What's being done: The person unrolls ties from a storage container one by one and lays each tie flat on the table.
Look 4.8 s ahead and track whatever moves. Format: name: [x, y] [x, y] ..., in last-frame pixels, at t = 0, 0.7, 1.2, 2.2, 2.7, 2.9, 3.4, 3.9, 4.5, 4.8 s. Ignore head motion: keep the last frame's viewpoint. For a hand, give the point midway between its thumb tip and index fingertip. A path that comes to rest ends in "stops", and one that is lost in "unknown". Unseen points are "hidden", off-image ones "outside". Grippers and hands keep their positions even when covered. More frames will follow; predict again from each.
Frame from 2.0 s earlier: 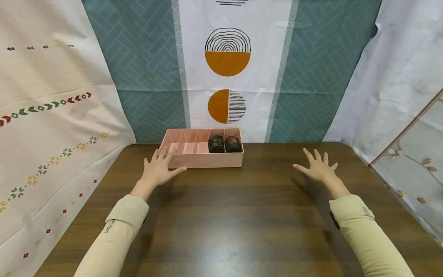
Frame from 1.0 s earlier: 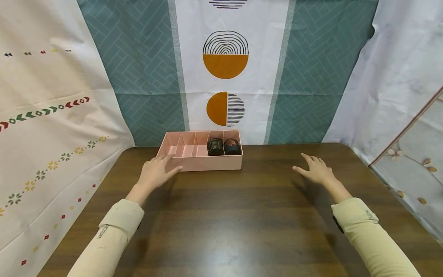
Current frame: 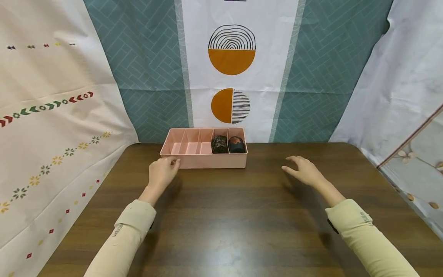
left hand: [176, 161] [184, 154] [193, 151] [201, 143] stops
right hand: [284, 163] [261, 167] [242, 166] [225, 154] [220, 147] [218, 143] [213, 141] stops

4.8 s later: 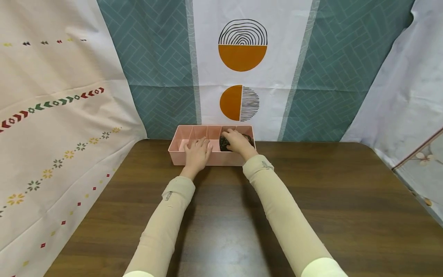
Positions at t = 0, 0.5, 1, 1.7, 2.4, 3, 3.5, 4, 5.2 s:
dark floral patterned tie: [225, 143] [224, 144] [224, 144] [225, 143] [227, 141] [228, 141] [230, 140] [233, 142] [246, 158]
right hand: [222, 141] [221, 143] [222, 143] [221, 141] [224, 140] [226, 140] [228, 140] [232, 141] [246, 155]

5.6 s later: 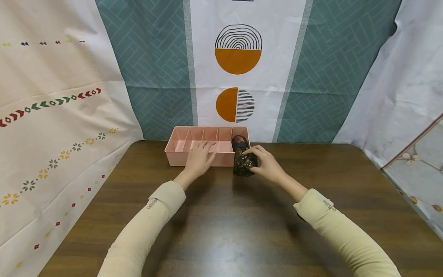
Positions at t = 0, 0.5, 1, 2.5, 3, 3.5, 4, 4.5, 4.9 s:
dark floral patterned tie: [244, 163] [244, 172] [243, 183] [241, 183] [240, 185] stops
left hand: [214, 147] [221, 160] [227, 173] [234, 178] [230, 181] [226, 181] [223, 183] [226, 185] [233, 187]
right hand: [244, 161] [244, 170] [242, 180] [242, 180] [242, 180] stops

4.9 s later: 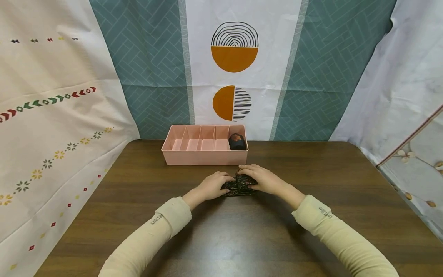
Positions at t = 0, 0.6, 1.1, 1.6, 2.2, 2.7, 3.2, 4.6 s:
left hand: [230, 186] [231, 189] [229, 190] [228, 191] [228, 190] [226, 191] [224, 192] [217, 192]

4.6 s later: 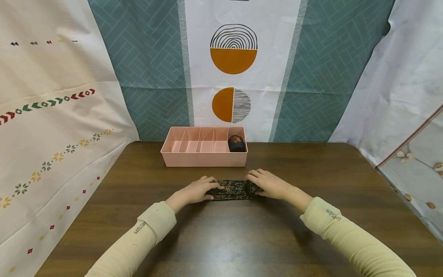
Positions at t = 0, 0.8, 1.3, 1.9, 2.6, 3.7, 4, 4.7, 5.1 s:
left hand: [217, 194] [217, 194] [215, 195] [215, 195] [213, 195] [208, 195] [207, 195] [203, 195] [201, 195]
right hand: [248, 188] [253, 189] [252, 188] [255, 189] [256, 189] [259, 189] [258, 189] [261, 189] [264, 190]

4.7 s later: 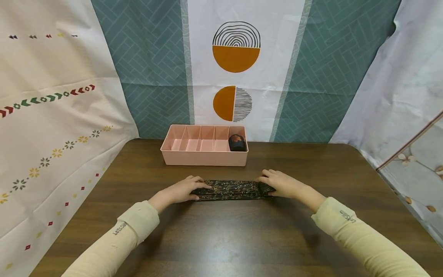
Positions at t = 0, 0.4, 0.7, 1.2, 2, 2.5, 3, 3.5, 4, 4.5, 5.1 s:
right hand: [261, 189] [264, 190] [263, 190] [265, 190] [267, 190] [269, 188] [273, 189] [276, 190] [279, 191] stops

